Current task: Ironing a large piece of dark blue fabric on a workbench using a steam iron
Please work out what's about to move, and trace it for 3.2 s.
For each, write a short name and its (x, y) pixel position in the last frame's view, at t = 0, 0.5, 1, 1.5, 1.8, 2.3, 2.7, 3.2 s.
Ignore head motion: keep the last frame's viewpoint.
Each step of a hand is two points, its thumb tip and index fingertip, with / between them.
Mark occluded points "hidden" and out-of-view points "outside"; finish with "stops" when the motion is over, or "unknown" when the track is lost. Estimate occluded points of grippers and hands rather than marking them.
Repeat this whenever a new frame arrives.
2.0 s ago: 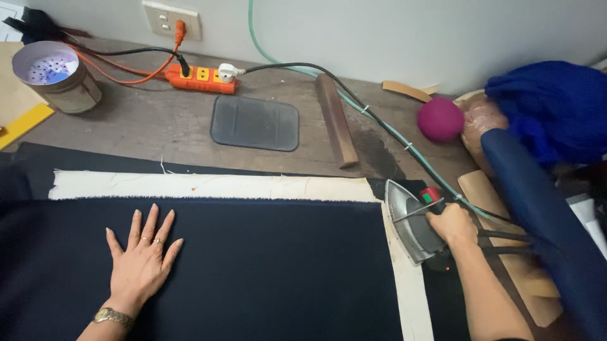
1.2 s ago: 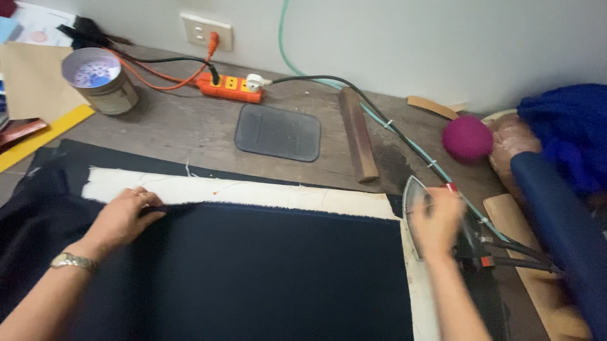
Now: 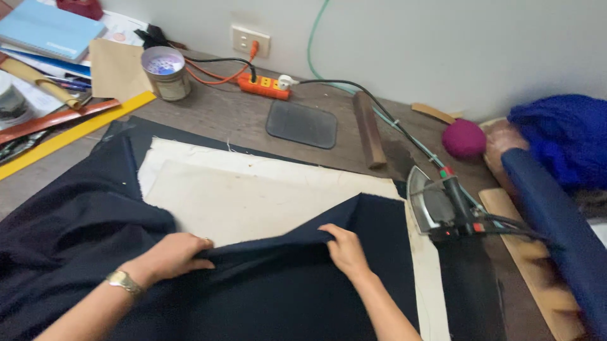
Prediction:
steam iron with black handle: (439, 206) (439, 206) (439, 206) (439, 206) (439, 206) (435, 204) (397, 161) (319, 142)
large dark blue fabric piece: (237, 289) (299, 325) (291, 286) (284, 250) (285, 251) (272, 242) (272, 240) (257, 240)
left hand: (213, 267)/(212, 250) (147, 253)/(151, 246) unknown
right hand: (335, 244)/(321, 230) outside unknown

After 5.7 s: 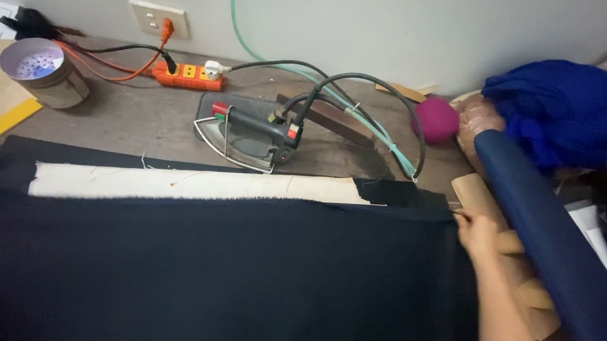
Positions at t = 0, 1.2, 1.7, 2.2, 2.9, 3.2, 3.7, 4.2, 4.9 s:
steam iron with black handle: (248, 136) (248, 136) (248, 136) (248, 136) (258, 155) (328, 217) (359, 264) (258, 256) (58, 244)
large dark blue fabric piece: (242, 272) (239, 276) (226, 283) (195, 279) (182, 281) (193, 283) (192, 282) (176, 296) (133, 308)
right hand: (457, 216)/(455, 212) (450, 321)/(453, 332) (446, 319)/(454, 330) (279, 142)/(281, 126) (226, 142)/(252, 148) (311, 200)/(335, 210) (345, 252)/(366, 262) (226, 251)/(258, 253) outside/(32, 231)

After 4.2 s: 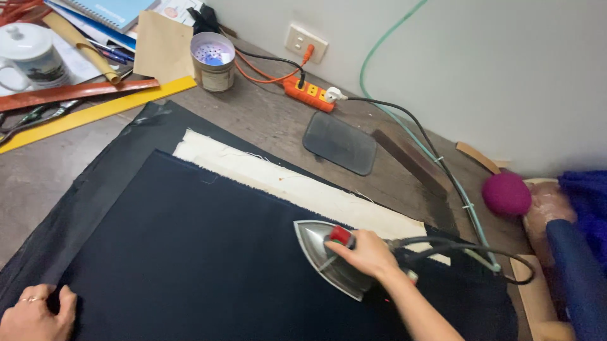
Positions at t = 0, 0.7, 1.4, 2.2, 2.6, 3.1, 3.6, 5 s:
steam iron with black handle: (340, 258) (196, 194) (282, 231) (417, 308) (332, 285) (179, 234) (198, 247) (362, 328)
large dark blue fabric piece: (232, 270) (206, 267) (241, 277) (247, 272) (239, 278) (212, 293) (224, 299) (252, 283)
right hand: (326, 244)/(346, 255) (155, 166)/(192, 178) (260, 214)/(291, 223) (414, 298)/(436, 308) (321, 280)/(341, 284) (138, 216)/(177, 223) (158, 239)/(197, 236) (353, 326)/(376, 338)

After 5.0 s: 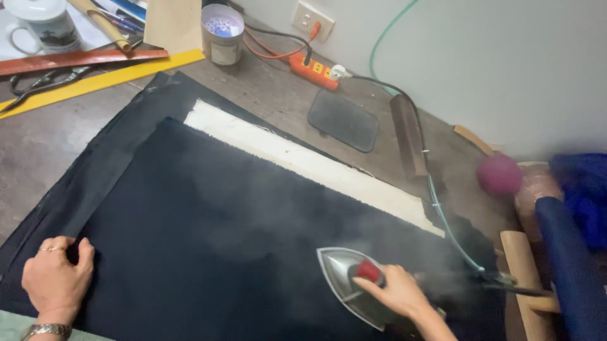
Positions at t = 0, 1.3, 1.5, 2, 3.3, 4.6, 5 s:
steam iron with black handle: (361, 287) (230, 276) (295, 292) (420, 325) (117, 265) (133, 280) (258, 302)
large dark blue fabric piece: (256, 251) (262, 250) (258, 247) (267, 265) (263, 282) (266, 263) (265, 256)
left hand: (82, 243)/(72, 245) (72, 244)/(75, 237) (73, 243)/(75, 236) (70, 239)/(74, 235) (53, 260)/(40, 262) (53, 264)/(41, 263) (60, 265)/(45, 262)
right hand: (354, 281)/(374, 293) (201, 276)/(243, 272) (277, 294)/(312, 291) (421, 318)/(444, 331) (88, 244)/(143, 254) (96, 288)/(160, 275) (241, 315)/(285, 302)

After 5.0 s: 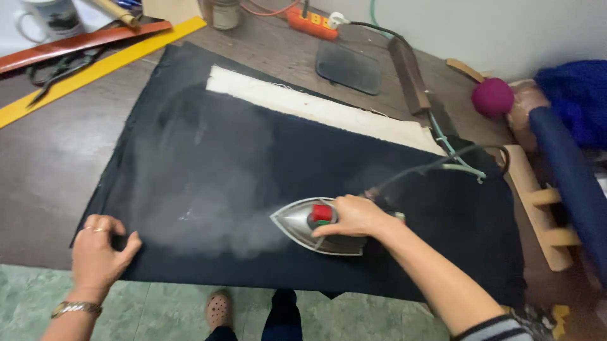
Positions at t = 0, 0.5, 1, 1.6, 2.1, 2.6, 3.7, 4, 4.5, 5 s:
steam iron with black handle: (324, 225) (435, 230) (385, 220) (214, 213) (222, 122) (256, 155) (402, 141) (373, 87) (367, 68) (367, 68)
large dark blue fabric piece: (308, 199) (297, 211) (304, 209) (301, 202) (279, 194) (301, 201) (295, 195) (254, 193) (298, 171) (344, 183)
left hand: (135, 235)/(121, 235) (129, 238)/(117, 236) (134, 222)/(130, 224) (136, 222)/(129, 226) (134, 223)/(127, 230) (134, 223)/(127, 230) (122, 222)/(114, 236) (125, 252)/(105, 250) (218, 155)/(217, 134) (212, 128)/(218, 112)
right hand: (313, 237)/(346, 221) (431, 221)/(450, 229) (383, 214)/(385, 209) (203, 207)/(223, 190) (204, 102)/(227, 100) (244, 136)/(266, 132) (396, 127)/(406, 127) (368, 72)/(376, 73) (376, 82)/(374, 72) (475, 180)/(469, 168)

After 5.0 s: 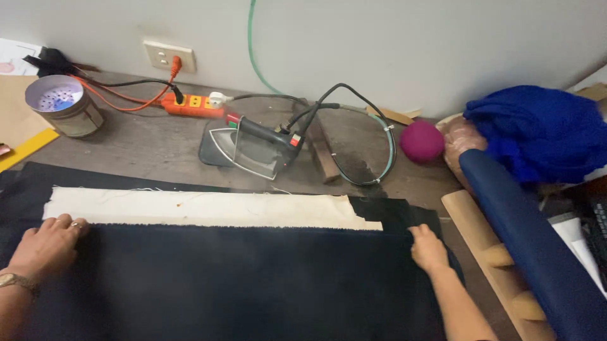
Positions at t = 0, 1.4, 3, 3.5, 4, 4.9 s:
large dark blue fabric piece: (247, 284) outside outside (239, 310) (254, 255) (250, 251)
left hand: (72, 250)/(83, 228) (109, 275)/(143, 247) outside unknown
right hand: (414, 246)/(406, 230) (429, 319)/(427, 314) outside/(480, 329) unknown

